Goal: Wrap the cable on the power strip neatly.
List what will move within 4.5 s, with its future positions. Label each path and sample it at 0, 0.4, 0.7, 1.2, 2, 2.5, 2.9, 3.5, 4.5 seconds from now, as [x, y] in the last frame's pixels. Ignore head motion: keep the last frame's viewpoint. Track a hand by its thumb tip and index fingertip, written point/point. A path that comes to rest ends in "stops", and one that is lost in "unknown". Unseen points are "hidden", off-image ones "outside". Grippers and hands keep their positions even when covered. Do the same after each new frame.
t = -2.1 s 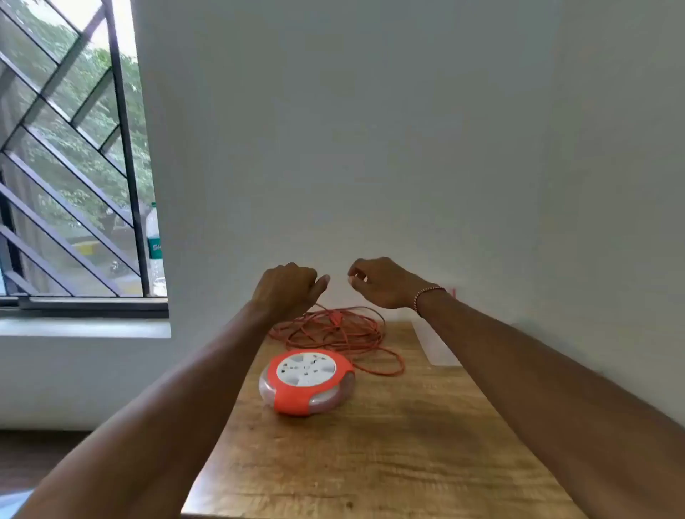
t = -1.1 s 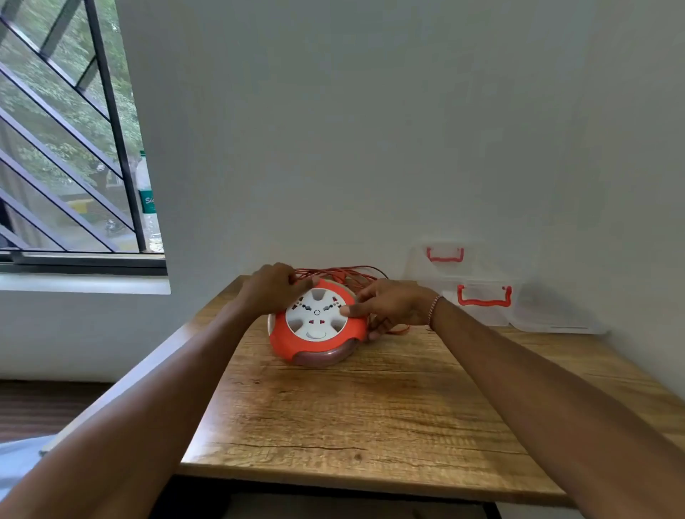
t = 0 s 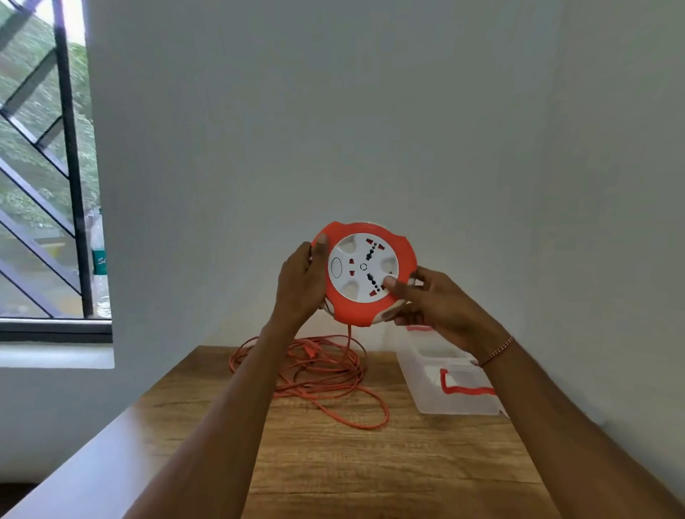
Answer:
right hand: [385, 282]/[385, 275] [376, 268]/[377, 260] [376, 268]/[368, 250] [372, 305]/[345, 272] [370, 306]/[348, 280] [349, 291]/[356, 250] [359, 274]/[368, 256] [357, 298]/[351, 259] [367, 312]/[345, 272]

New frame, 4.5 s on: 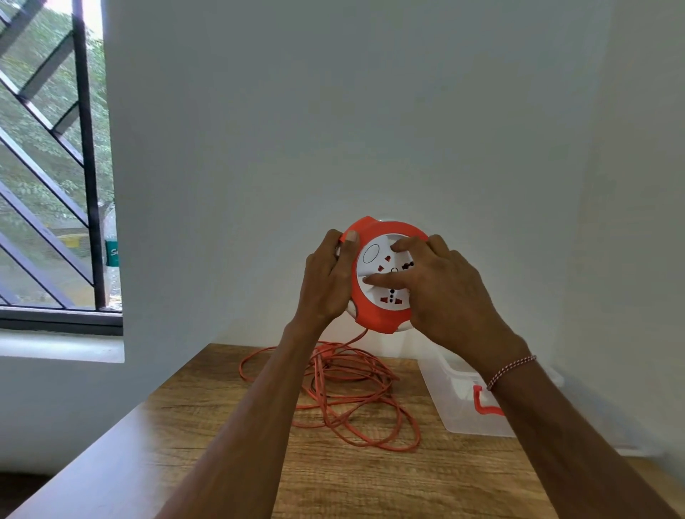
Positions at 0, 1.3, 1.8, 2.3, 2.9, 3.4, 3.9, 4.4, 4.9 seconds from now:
right hand: [395, 317]/[372, 272] [389, 299]/[384, 254] [405, 277]/[393, 257] [382, 285]/[394, 242] [399, 316]/[379, 276] [385, 266]/[406, 236] [397, 319]/[380, 273] [378, 278]/[402, 240] [397, 318]/[379, 277]

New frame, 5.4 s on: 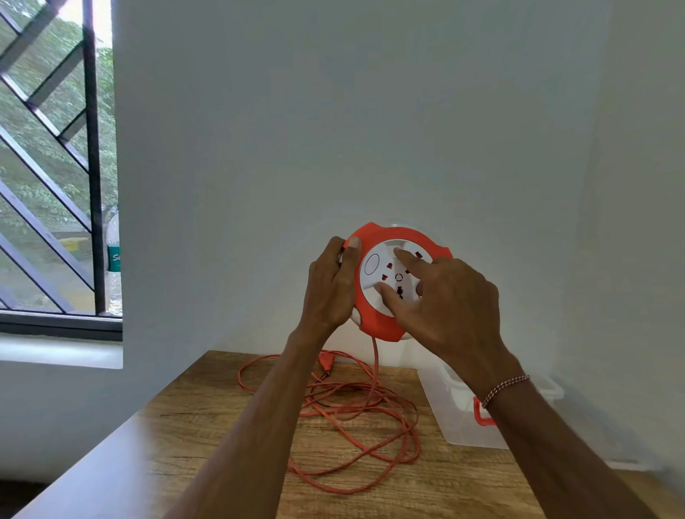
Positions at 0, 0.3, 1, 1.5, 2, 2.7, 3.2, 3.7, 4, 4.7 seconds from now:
right hand: [379, 285]/[404, 249] [401, 305]/[389, 278] [381, 284]/[402, 247] [401, 331]/[381, 287] [398, 279]/[406, 254] [382, 297]/[399, 247] [399, 326]/[388, 297] [388, 304]/[394, 257] [389, 288]/[398, 255] [380, 293]/[402, 250]

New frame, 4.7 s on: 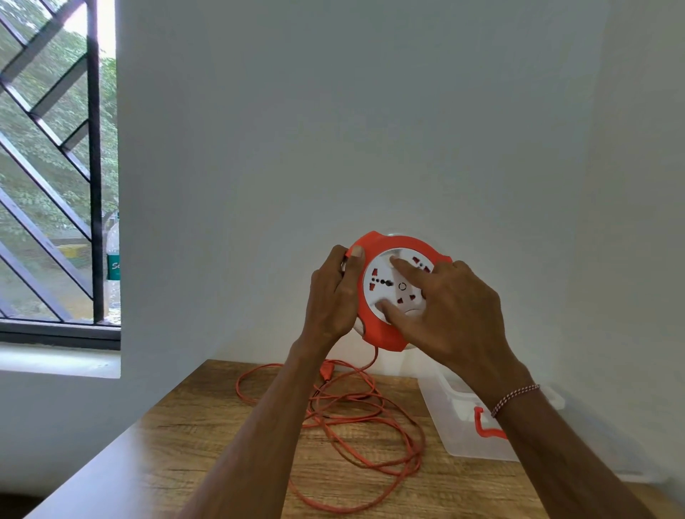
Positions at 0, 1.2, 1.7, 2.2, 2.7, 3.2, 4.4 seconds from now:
right hand: [380, 304]/[402, 260] [385, 292]/[399, 260] [402, 337]/[384, 288] [387, 291]/[405, 259] [396, 335]/[382, 292] [401, 292]/[404, 265] [402, 324]/[380, 284]

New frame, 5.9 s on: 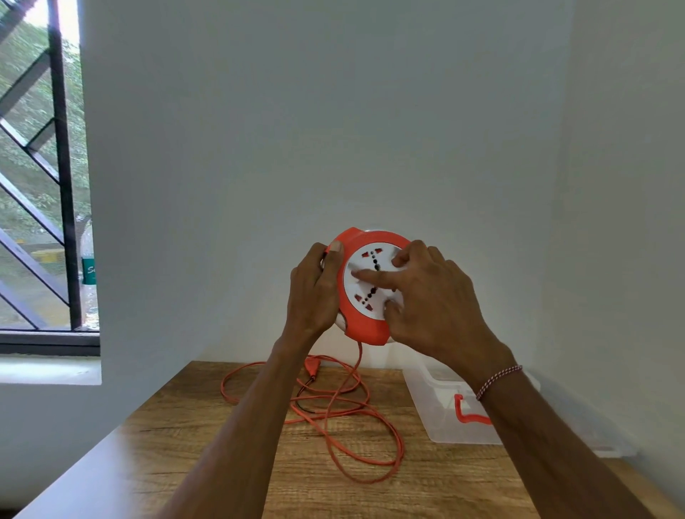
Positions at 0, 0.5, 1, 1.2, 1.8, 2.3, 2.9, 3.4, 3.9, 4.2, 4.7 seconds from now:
right hand: [375, 310]/[364, 267] [386, 294]/[372, 272] [378, 310]/[362, 267] [361, 289]/[385, 252] [385, 320]/[360, 283] [361, 290]/[382, 254] [383, 319]/[362, 287] [361, 286]/[384, 249] [384, 324]/[362, 287] [374, 319]/[367, 272] [366, 291]/[382, 257]

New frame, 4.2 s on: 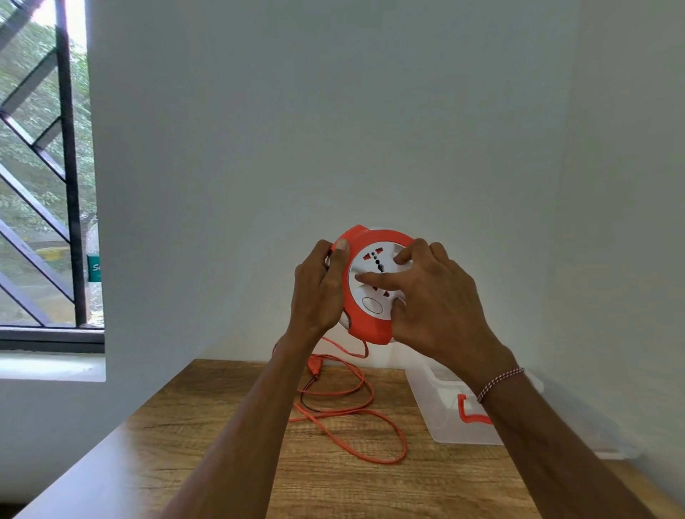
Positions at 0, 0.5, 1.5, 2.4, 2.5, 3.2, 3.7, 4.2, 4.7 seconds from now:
right hand: [378, 318]/[371, 272] [370, 290]/[387, 256] [364, 291]/[387, 251] [380, 306]/[388, 247] [376, 304]/[390, 246] [376, 295]/[360, 263] [368, 302]/[379, 259] [391, 287]/[385, 271] [380, 330]/[365, 281]

